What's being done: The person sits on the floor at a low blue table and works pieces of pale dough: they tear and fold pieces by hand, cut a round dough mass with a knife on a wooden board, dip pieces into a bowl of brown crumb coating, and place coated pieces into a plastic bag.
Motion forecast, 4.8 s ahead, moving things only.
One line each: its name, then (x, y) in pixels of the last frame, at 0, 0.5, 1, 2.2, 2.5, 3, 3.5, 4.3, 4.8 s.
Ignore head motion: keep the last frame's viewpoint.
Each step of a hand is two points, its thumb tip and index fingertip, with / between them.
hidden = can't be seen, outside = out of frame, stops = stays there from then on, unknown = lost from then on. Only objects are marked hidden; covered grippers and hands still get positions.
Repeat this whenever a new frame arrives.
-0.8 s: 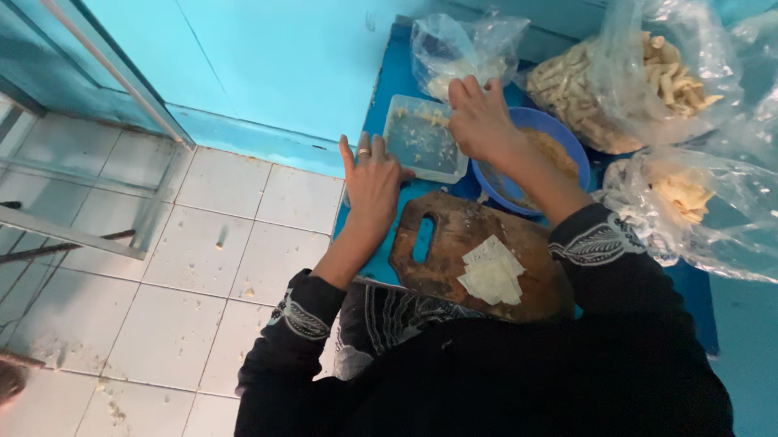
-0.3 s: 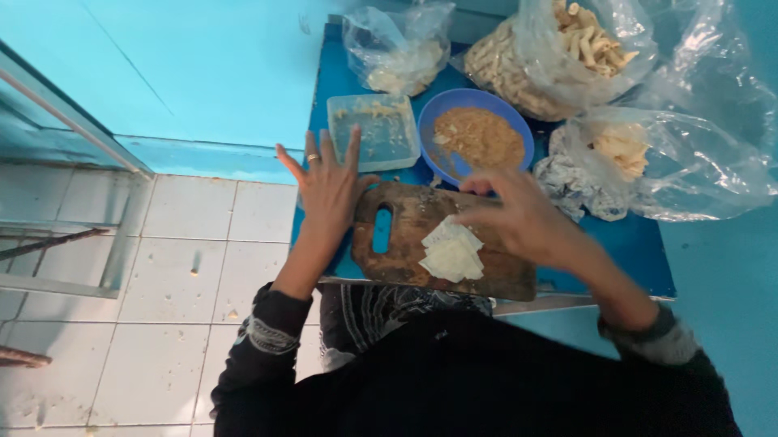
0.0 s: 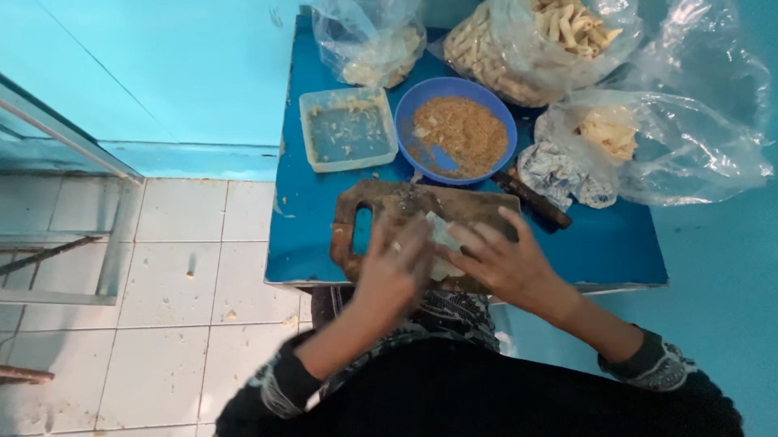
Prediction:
left hand: (422, 266)/(427, 246) (430, 268)/(423, 254) (415, 266)/(421, 249) (416, 267)/(406, 264) (415, 267)/(406, 256) (418, 270)/(410, 257) (418, 275)/(413, 268) (421, 282)/(425, 257) (413, 286)/(425, 261)
right hand: (473, 257)/(440, 244) (468, 237)/(433, 222) (454, 145)/(436, 104) (439, 264)/(444, 240) (475, 260)/(483, 244) (468, 274)/(468, 264) (460, 273)/(485, 250) (441, 283)/(459, 257) (441, 281)/(458, 257)

